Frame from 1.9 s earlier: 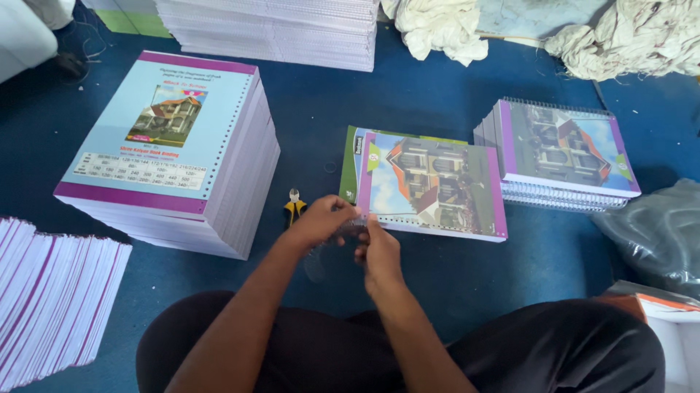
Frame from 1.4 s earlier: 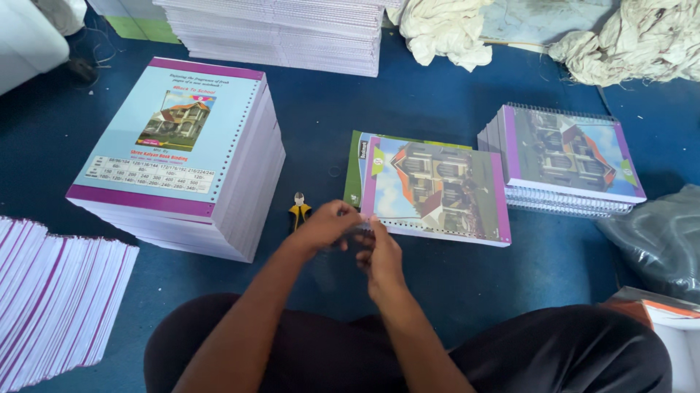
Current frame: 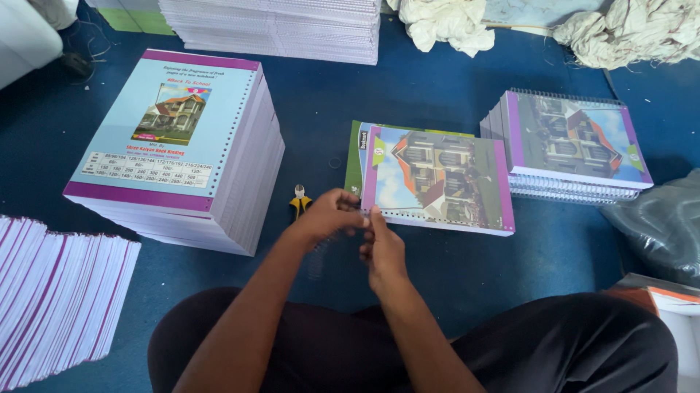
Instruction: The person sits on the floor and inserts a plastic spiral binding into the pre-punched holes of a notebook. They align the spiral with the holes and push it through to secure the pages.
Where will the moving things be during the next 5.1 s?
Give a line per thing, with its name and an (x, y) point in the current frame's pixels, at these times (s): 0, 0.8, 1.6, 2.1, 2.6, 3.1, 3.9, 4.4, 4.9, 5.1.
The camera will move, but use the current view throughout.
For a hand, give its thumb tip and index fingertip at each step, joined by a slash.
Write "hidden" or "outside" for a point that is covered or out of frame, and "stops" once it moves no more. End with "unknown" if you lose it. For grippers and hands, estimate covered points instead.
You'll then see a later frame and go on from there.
left hand: (366, 219)/(358, 200) (368, 213)/(358, 207) (359, 198)/(355, 209) (361, 208)/(358, 210) (366, 219)/(361, 203) (360, 203)/(358, 210) (361, 203)/(356, 213) (363, 210)/(353, 208) (369, 217)/(357, 204) (364, 223)/(355, 197)
right hand: (377, 211)/(365, 227) (374, 213)/(370, 214) (371, 216)/(372, 218) (372, 216)/(366, 222) (375, 207)/(367, 225) (378, 214)/(371, 225) (382, 213)/(371, 223) (377, 215)/(368, 216) (373, 215)/(377, 213) (376, 208)/(371, 217)

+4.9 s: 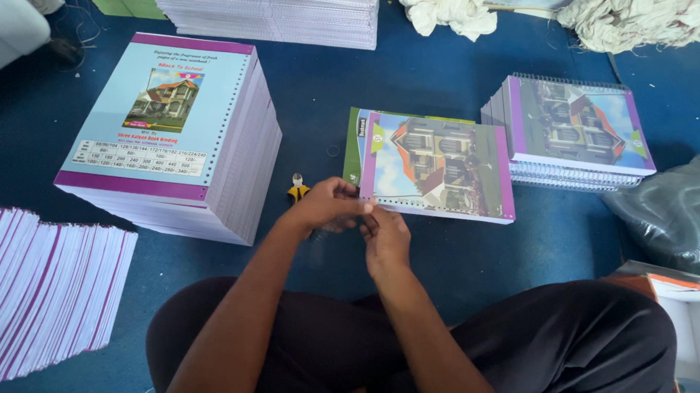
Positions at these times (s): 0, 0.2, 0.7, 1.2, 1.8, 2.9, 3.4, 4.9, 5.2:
clear plastic spiral coil: (332, 224) (334, 222) (343, 215) (332, 225) (333, 222) (344, 215) (341, 218) (339, 219) (346, 216)
left hand: (367, 206)/(356, 193) (363, 212)/(354, 186) (359, 192)/(352, 201) (360, 205)/(352, 192) (362, 215)/(355, 186) (359, 197)/(355, 196) (367, 214)/(358, 187) (365, 191)/(361, 201) (366, 196)/(354, 199)
right hand: (372, 204)/(376, 201) (375, 197)/(370, 206) (368, 203)/(370, 197) (371, 195)/(364, 205) (373, 199)/(373, 206) (386, 198)/(374, 210) (384, 192)/(371, 215) (381, 195)/(367, 212) (377, 206)/(385, 197)

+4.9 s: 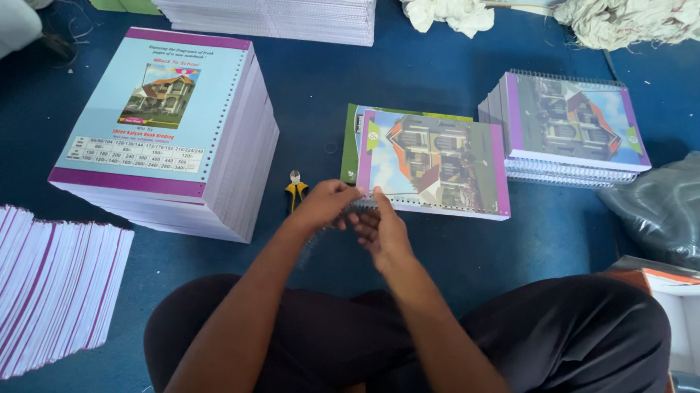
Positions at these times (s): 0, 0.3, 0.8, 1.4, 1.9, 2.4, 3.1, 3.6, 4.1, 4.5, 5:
clear plastic spiral coil: (337, 216) (344, 213) (345, 209) (333, 222) (346, 205) (344, 208) (341, 213) (339, 216) (341, 215) (341, 213) (344, 210)
left hand: (362, 188)/(359, 198) (364, 193)/(352, 197) (358, 191)/(349, 189) (366, 199)/(354, 192) (357, 188)/(351, 190) (359, 210)/(349, 179) (364, 203)/(354, 186) (366, 195)/(353, 191) (364, 189)/(359, 196) (363, 211)/(356, 189) (363, 191)/(355, 192)
right hand: (379, 192)/(364, 210) (375, 203)/(383, 194) (380, 197)/(371, 200) (377, 199)/(372, 201) (373, 204)/(378, 194) (376, 194)/(370, 202) (380, 191)/(368, 210) (387, 195)/(373, 210) (382, 196)/(370, 198) stops

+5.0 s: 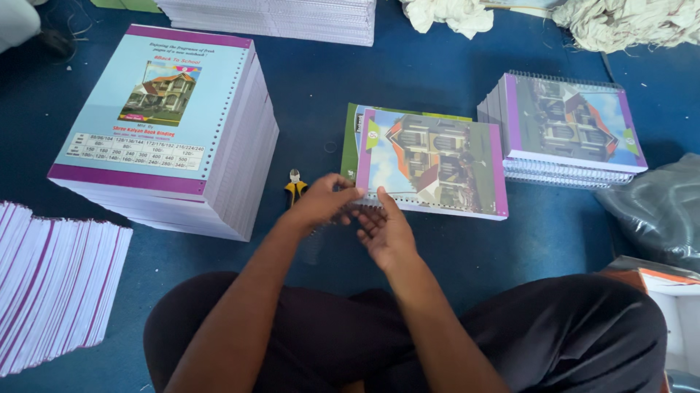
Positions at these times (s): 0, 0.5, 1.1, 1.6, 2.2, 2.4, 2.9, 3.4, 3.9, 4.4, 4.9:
clear plastic spiral coil: (343, 210) (334, 216) (330, 216) (344, 206) (339, 212) (345, 205) (339, 212) (343, 209) stops
left hand: (363, 190)/(354, 191) (361, 208)/(350, 177) (362, 209)/(349, 185) (358, 185)/(351, 195) (361, 194)/(346, 188) (359, 185)/(350, 196) (363, 197)/(351, 191) (368, 207)/(354, 189) (360, 188)/(358, 194) (364, 211)/(357, 188) (365, 187)/(360, 193)
right hand: (382, 190)/(369, 203) (382, 189)/(365, 206) (373, 198)/(375, 198) (370, 203)/(374, 193) (377, 192)/(368, 197) (375, 199)/(369, 199) (381, 191)/(369, 208) (394, 195)/(375, 204) (392, 195)/(376, 200) (381, 199)/(377, 199) (389, 198)/(376, 199)

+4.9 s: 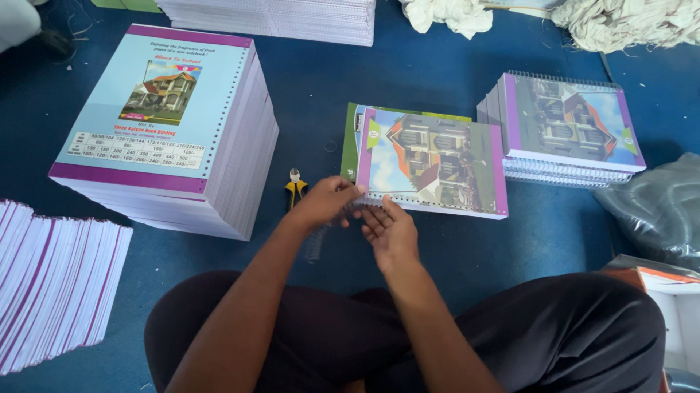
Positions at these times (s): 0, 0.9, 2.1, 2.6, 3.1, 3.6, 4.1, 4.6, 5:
left hand: (365, 187)/(360, 193) (363, 193)/(362, 205) (361, 196)/(349, 192) (364, 207)/(355, 192) (356, 187)/(352, 199) (359, 196)/(351, 196) (359, 209)/(348, 188) (356, 198)/(342, 184) (369, 212)/(365, 222)
right hand: (389, 198)/(375, 199) (394, 199)/(382, 202) (391, 189)/(375, 196) (381, 192)/(374, 202) (373, 204)/(374, 195) (380, 194)/(368, 203) (376, 197)/(374, 202) (392, 199)/(379, 200) (391, 194)/(377, 210)

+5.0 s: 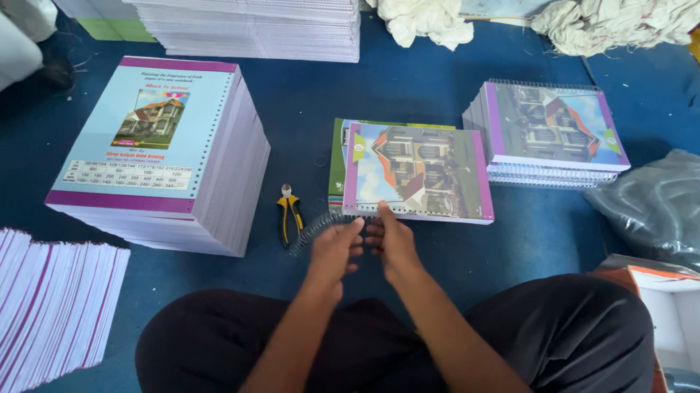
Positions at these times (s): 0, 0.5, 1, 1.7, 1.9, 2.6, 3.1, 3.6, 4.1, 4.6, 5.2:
left hand: (361, 223)/(359, 232) (355, 211)/(354, 212) (355, 206)/(361, 211) (359, 205)/(361, 211) (355, 208)/(356, 211) (359, 201)/(359, 205) (357, 210)/(356, 211) (357, 200)/(361, 212) (349, 213)/(342, 207) (351, 196)/(350, 214) (352, 206)/(348, 214)
right hand: (383, 204)/(371, 221) (382, 208)/(375, 225) (383, 215)/(383, 210) (371, 223)/(377, 206) (375, 217)/(374, 214) (372, 221)/(372, 209) (382, 201)/(372, 217) (383, 213)/(372, 218) (385, 206)/(377, 216) (383, 209)/(379, 206) (383, 205)/(374, 209)

